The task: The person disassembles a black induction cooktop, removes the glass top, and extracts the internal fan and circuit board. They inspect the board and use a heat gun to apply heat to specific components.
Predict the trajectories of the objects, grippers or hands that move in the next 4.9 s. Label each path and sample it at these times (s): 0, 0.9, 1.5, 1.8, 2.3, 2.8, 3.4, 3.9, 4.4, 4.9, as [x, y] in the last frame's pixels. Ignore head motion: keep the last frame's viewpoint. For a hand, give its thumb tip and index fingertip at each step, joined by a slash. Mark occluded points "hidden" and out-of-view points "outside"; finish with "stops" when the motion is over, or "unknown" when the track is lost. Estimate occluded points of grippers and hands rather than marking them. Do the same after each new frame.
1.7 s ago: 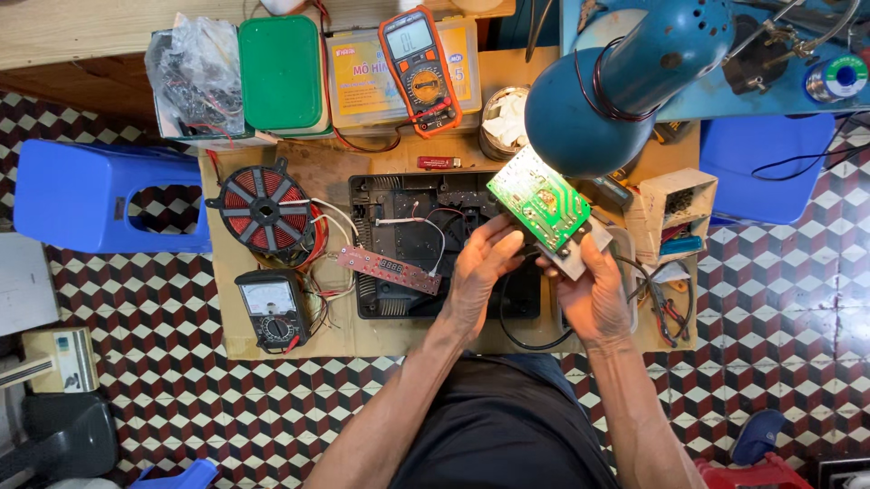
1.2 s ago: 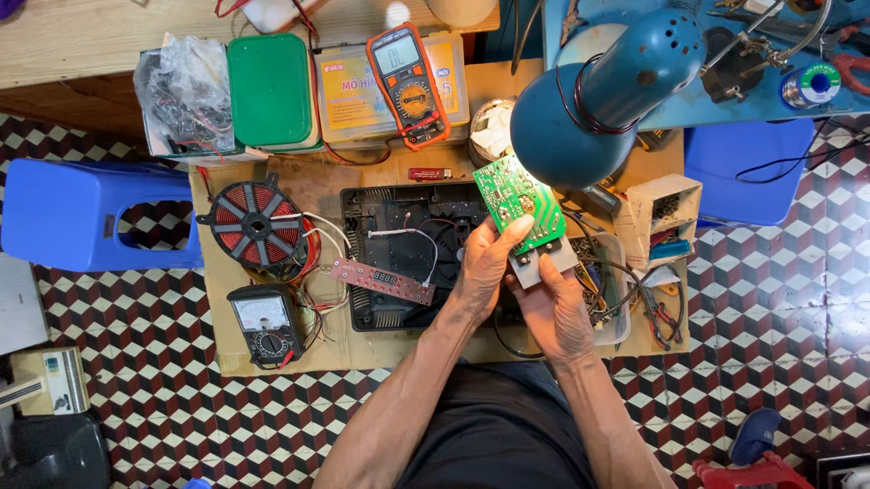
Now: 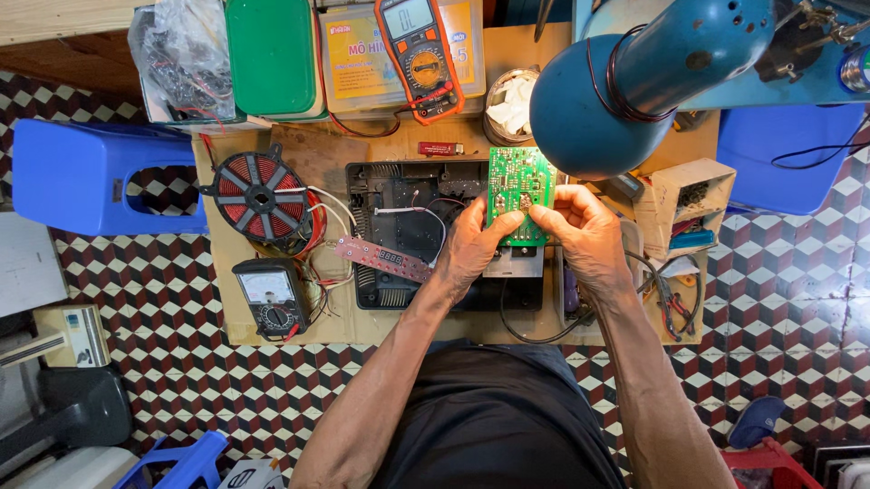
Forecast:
left hand: [518, 215]/[521, 198] [514, 219]/[518, 185] [519, 217]/[516, 178] [518, 213]/[518, 181] [514, 217]/[518, 181] [518, 212]/[518, 183] [522, 215]/[510, 170] [526, 219]/[509, 172] [520, 202]/[516, 178] [520, 197]/[515, 177]

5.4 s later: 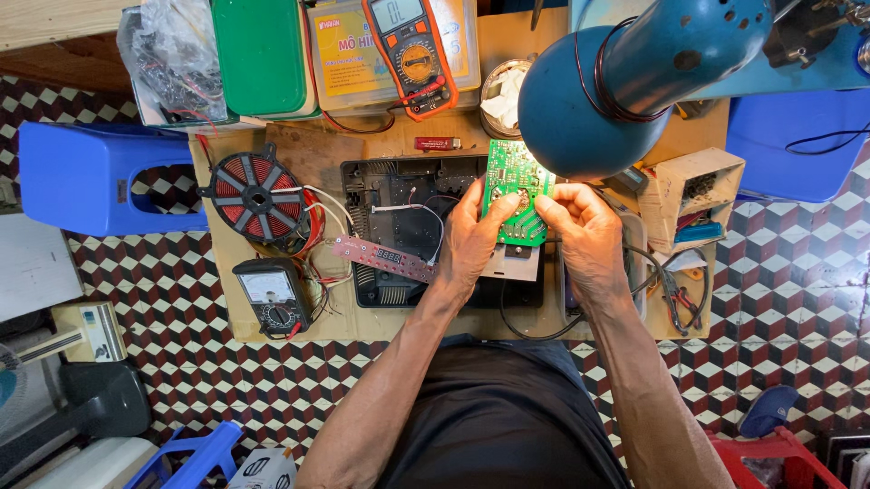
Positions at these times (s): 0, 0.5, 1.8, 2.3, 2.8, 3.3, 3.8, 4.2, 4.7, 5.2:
green circuit board with heatsink: [517, 208] [520, 201] [503, 215] [503, 216] [499, 212] [493, 208] [492, 214] [502, 219] [505, 218] [509, 221]
left hand: [515, 199]/[513, 175] [536, 255]/[509, 190] [472, 225]/[495, 199] [483, 232]/[504, 194] [462, 212]/[506, 197] [457, 207]/[503, 195] [453, 212]/[496, 202] [468, 213]/[512, 200] [472, 213]/[517, 207] [481, 219]/[522, 214]
right hand: [541, 203]/[542, 194] [540, 203]/[544, 196] [525, 217]/[553, 193] [548, 217]/[557, 198] [561, 176]/[564, 166] [542, 187]/[545, 168] [539, 188]/[538, 172] [529, 191]/[540, 175] [539, 192]/[543, 185] [545, 191]/[548, 185]

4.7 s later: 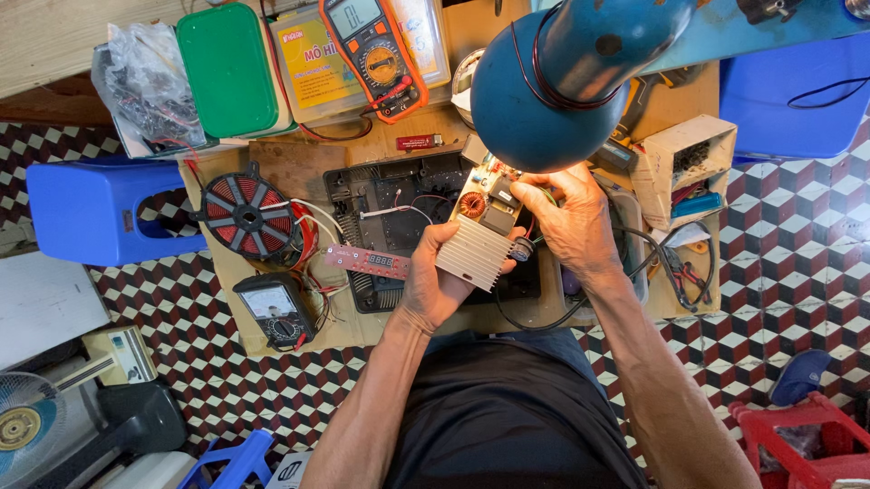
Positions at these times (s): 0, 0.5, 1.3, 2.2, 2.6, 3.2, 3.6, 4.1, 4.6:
left hand: [450, 219]/[498, 207] [459, 225]/[503, 213] [448, 222]/[497, 210] [450, 235]/[490, 214] [442, 229]/[491, 214] [461, 241]/[483, 206] [473, 252]/[489, 212] [481, 258]/[490, 212] [457, 220]/[491, 202]
right hand: [517, 190]/[521, 182] [523, 188]/[526, 182] [519, 189]/[525, 181] [515, 203]/[524, 188] [512, 203]/[521, 183] [506, 208]/[519, 191] [501, 213]/[518, 187] [508, 214]/[520, 186] [505, 206]/[512, 179]

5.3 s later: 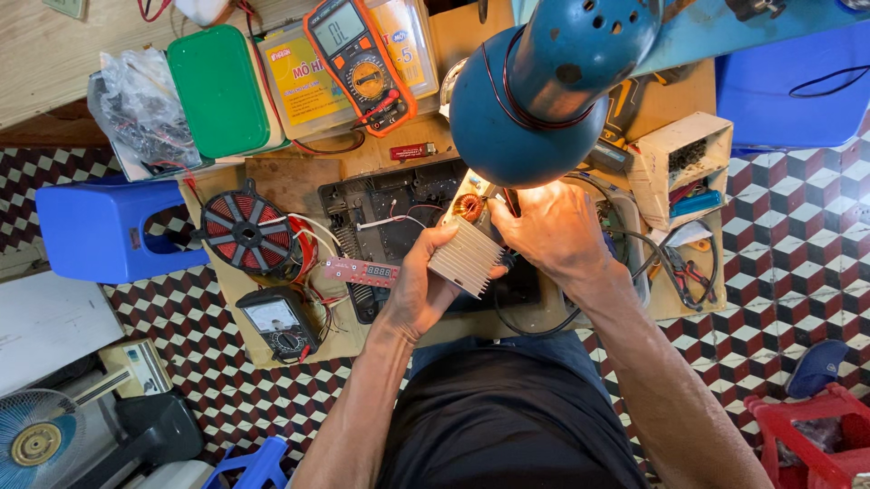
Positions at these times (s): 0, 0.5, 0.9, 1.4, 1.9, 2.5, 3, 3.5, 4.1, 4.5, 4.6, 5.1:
green circuit board with heatsink: [476, 228] [475, 234] [483, 240] [493, 227] [492, 225] [491, 242] [485, 239] [489, 222] stops
left hand: [448, 224]/[482, 214] [456, 249]/[480, 212] [487, 271]/[479, 214] [496, 276]/[480, 219] [495, 276]/[470, 223] [454, 267]/[454, 248] [477, 241]/[490, 221] [483, 219]/[495, 210] stops
right hand: [495, 200]/[511, 191] [491, 212]/[506, 189] [507, 226]/[510, 197] [530, 230]/[518, 195] [520, 227]/[518, 193] [522, 239]/[521, 197] [514, 221]/[505, 186] [512, 198]/[507, 164] [511, 194]/[519, 148] [513, 193]/[518, 154] stops

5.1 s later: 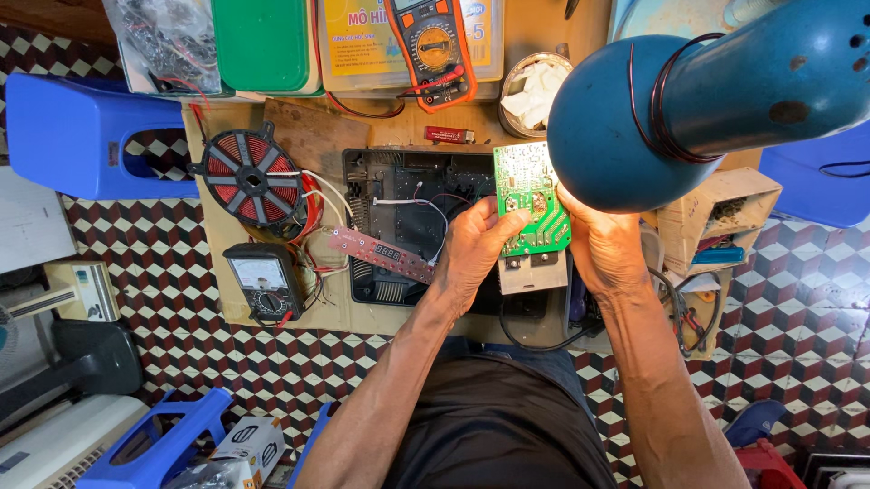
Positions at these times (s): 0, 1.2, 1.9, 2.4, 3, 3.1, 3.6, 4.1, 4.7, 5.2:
right hand: [562, 191]/[573, 155] [559, 192]/[574, 154] [559, 192]/[575, 152] [560, 194]/[571, 159] [546, 213]/[542, 183] [544, 213]/[542, 183] [541, 212]/[543, 180] [547, 209]/[544, 184] [548, 210]/[548, 178] [548, 212]/[551, 178]

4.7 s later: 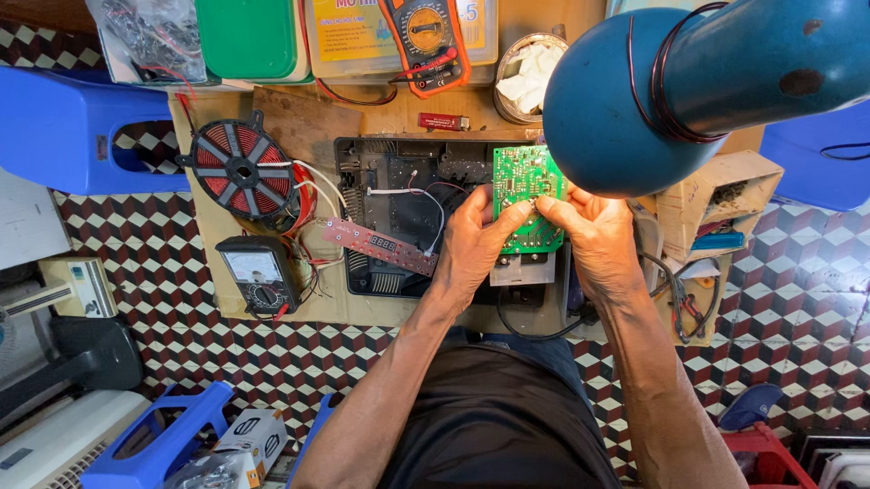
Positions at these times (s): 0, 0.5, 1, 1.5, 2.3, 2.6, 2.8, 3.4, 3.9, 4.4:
green circuit board with heatsink: [527, 213] [528, 214] [522, 216] [519, 216] [498, 212] [489, 230] [482, 231] [483, 243] [519, 242] [522, 241]
left hand: [524, 208]/[522, 191] [526, 209]/[526, 192] [522, 205]/[527, 194] [516, 205]/[526, 195] [494, 203]/[511, 200] [476, 213]/[505, 206] [465, 219]/[517, 205] [471, 221]/[517, 208] [487, 221]/[514, 210] [484, 208]/[520, 209]
right hand: [543, 202]/[544, 168] [544, 203]/[546, 168] [545, 202]/[544, 181] [545, 203]/[544, 183] [582, 233]/[602, 188] [650, 316]/[658, 286] [631, 341]/[634, 312] [597, 317]/[597, 287] [531, 295]/[526, 259] [538, 295]/[527, 265]

